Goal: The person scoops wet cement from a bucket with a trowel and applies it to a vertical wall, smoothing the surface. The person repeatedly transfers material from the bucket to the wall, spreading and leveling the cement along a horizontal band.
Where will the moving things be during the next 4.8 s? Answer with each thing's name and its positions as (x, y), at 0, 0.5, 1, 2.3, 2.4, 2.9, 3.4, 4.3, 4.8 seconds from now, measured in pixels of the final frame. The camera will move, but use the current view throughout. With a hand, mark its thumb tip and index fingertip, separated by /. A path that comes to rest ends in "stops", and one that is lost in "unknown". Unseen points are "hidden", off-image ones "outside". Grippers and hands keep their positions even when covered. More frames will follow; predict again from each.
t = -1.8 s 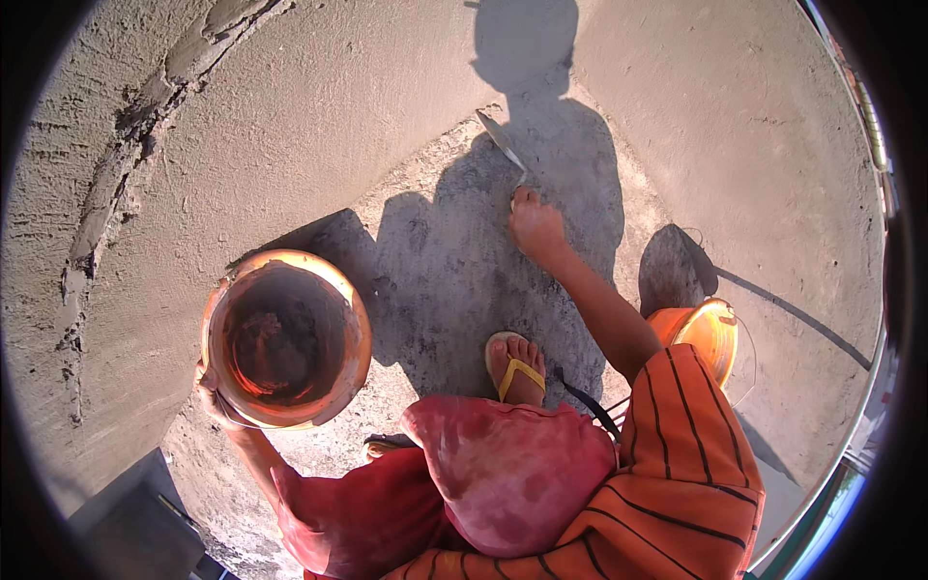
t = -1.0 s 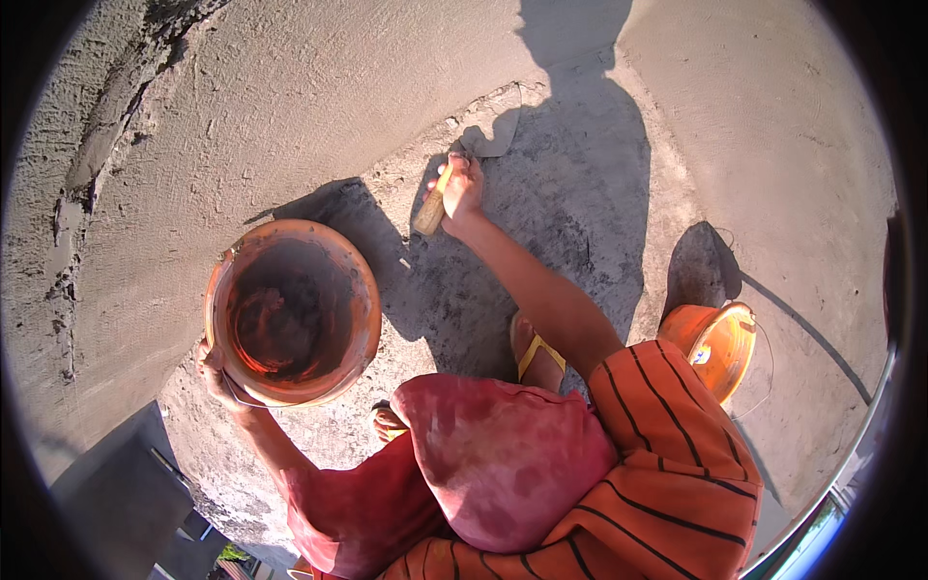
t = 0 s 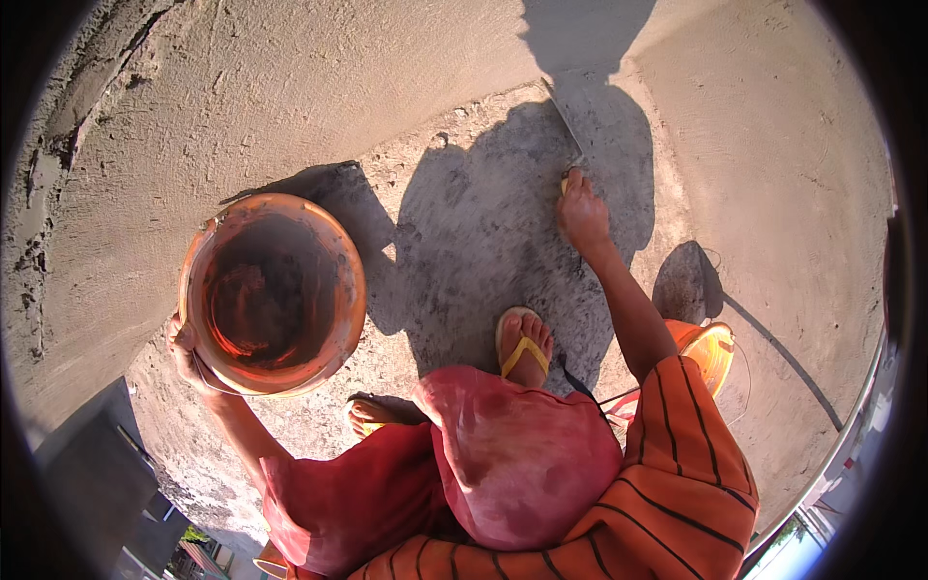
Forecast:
orange bucket of wet cement: (273, 296) (277, 296) (283, 294) (284, 305) (287, 308) (276, 306) (282, 297) stops
steel trowel with wooden handle: (570, 135) (515, 191) (468, 131) (359, 284) (345, 284) (323, 315) (432, 196) outside outside
left hand: (183, 327)/(191, 321) (192, 331)/(201, 318) (202, 319)/(209, 330) (231, 297)/(229, 322) (238, 296)/(235, 320) (218, 304)/(221, 322) (208, 313)/(209, 331) (205, 303)/(208, 322) (208, 311)/(212, 327)
right hand: (565, 196)/(574, 177) (569, 224)/(565, 209) (504, 136)/(501, 125) (412, 239)/(394, 224) (402, 240)/(379, 227) (381, 310)/(375, 290) (508, 199)/(504, 168) (755, 45)/(764, 43) (751, 23)/(759, 40)

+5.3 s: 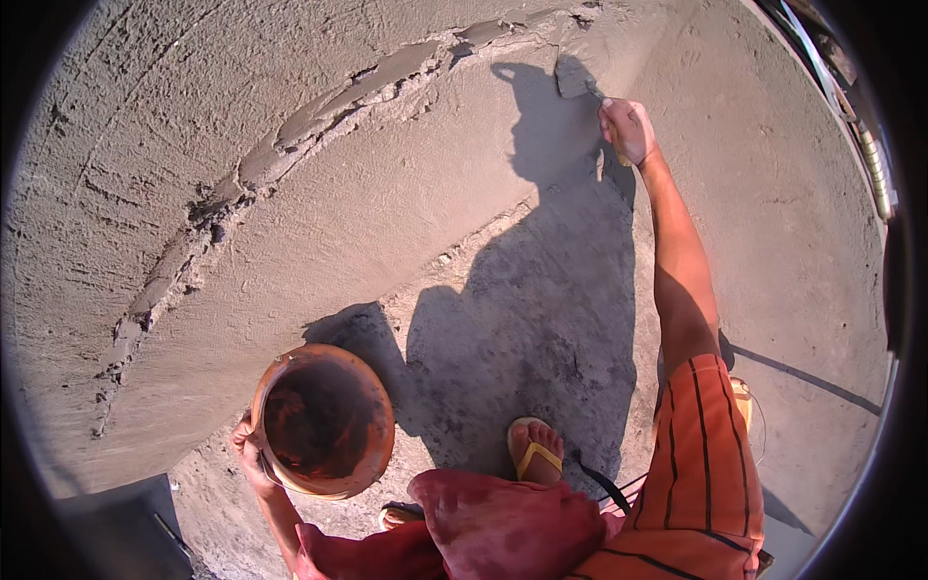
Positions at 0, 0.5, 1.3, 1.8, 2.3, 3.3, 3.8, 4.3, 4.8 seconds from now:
orange bucket of wet cement: (322, 422) (322, 420) (332, 416) (323, 425) (322, 425) (303, 435) (298, 439) (302, 439) (294, 438)
steel trowel with wooden handle: (579, 81) (565, 204) outside (579, 56) (497, 95) (512, 274) (505, 290) (448, 298) (440, 295)
left hand: (255, 440)/(258, 451) (257, 432)/(258, 445) (267, 425)/(268, 436) (261, 439)/(262, 450) (255, 437)/(255, 448) (239, 454)/(246, 461) (238, 462)/(244, 466) (241, 451)/(247, 463) (226, 456)/(237, 457)
right hand: (597, 97)/(600, 124) (592, 236)/(599, 246) unknown

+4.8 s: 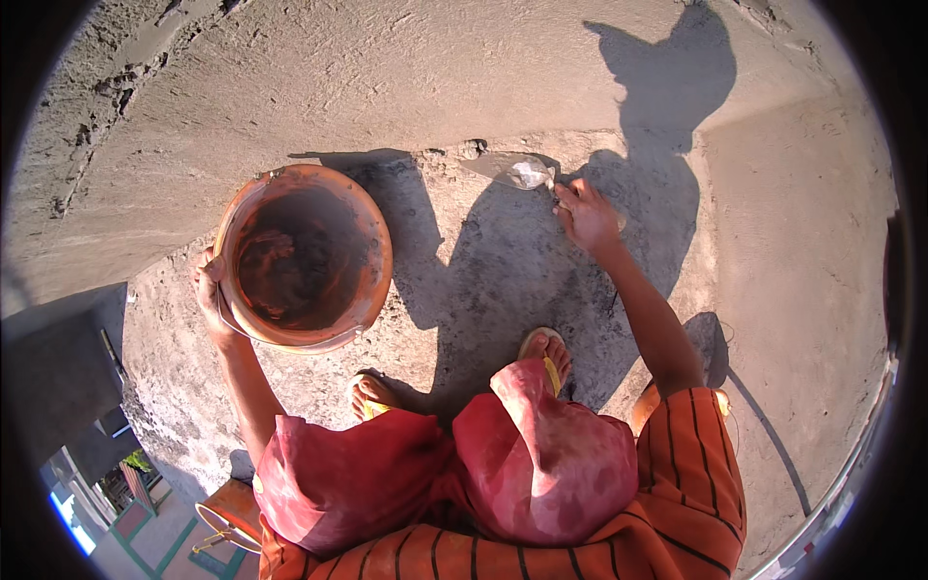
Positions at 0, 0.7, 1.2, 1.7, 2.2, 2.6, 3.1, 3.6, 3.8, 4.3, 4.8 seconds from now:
orange bucket of wet cement: (304, 258) (317, 261) (322, 254) (321, 257) (316, 251) (321, 252) (314, 260) (313, 264) (314, 259) (317, 263) (303, 277)
steel trowel with wooden handle: (522, 173) (618, 127) (782, 50) (821, 94) (473, 149) (728, 66) (652, 42) (728, 110) (830, 122) (785, 15) (386, 223)
left hand: (213, 258)/(224, 264) (237, 248)/(236, 268) (240, 247)/(234, 265) (239, 245)/(239, 263) (235, 244)/(237, 260) (240, 244)/(240, 261) (235, 249)/(232, 265) (243, 238)/(238, 258) (247, 240)/(241, 260) (242, 241)/(236, 259) (247, 250)/(241, 272)
right hand: (561, 211)/(558, 193) (662, 174)/(671, 155) (810, 111)/(823, 118) (826, 148)/(829, 164) (499, 223)/(509, 202) (722, 106)/(710, 116) (647, 95)/(630, 114) (712, 180)/(681, 166) (826, 163)/(815, 153) (770, 45)/(747, 42) (455, 265)/(449, 239)

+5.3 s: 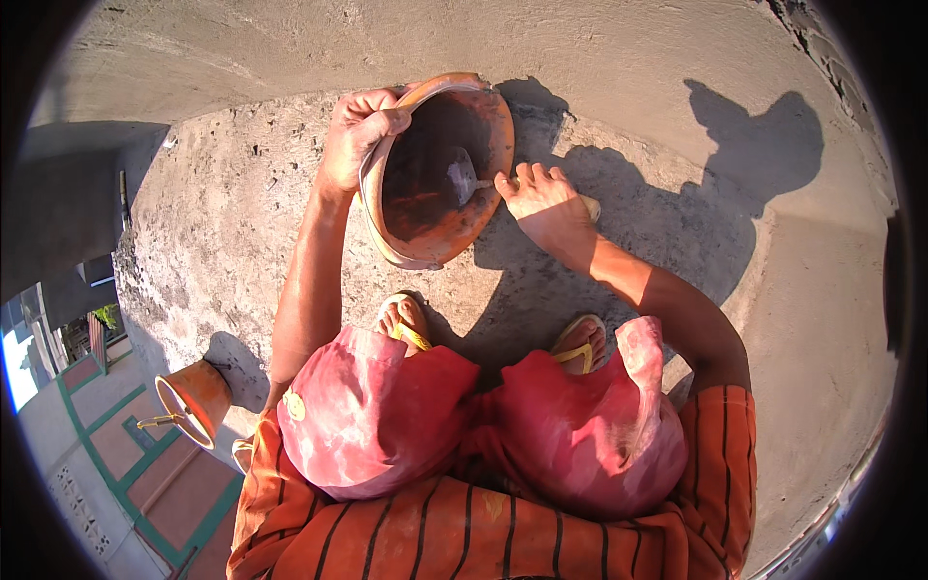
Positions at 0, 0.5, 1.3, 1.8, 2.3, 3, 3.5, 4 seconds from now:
orange bucket of wet cement: (436, 171) (416, 157) (427, 161) (432, 165) (454, 154) (455, 162) stops
steel trowel with wooden handle: (458, 178) (445, 186) (753, 107) (815, 134) (747, 163) (809, 137) (738, 137) (794, 129)
left hand: (402, 114)/(377, 136) (350, 104)/(334, 125) (355, 111)/(338, 130) (351, 116)/(338, 132) (356, 115)/(356, 129) (377, 123)/(359, 142) (388, 122)/(368, 143) (376, 128)/(358, 146)
right hand: (525, 198)/(512, 175) (516, 212)/(499, 185) (758, 180)/(775, 176) (819, 196)/(814, 213) (725, 218)/(733, 218) (805, 197)/(795, 210) (721, 208)/(723, 211) (780, 191)/(768, 203)

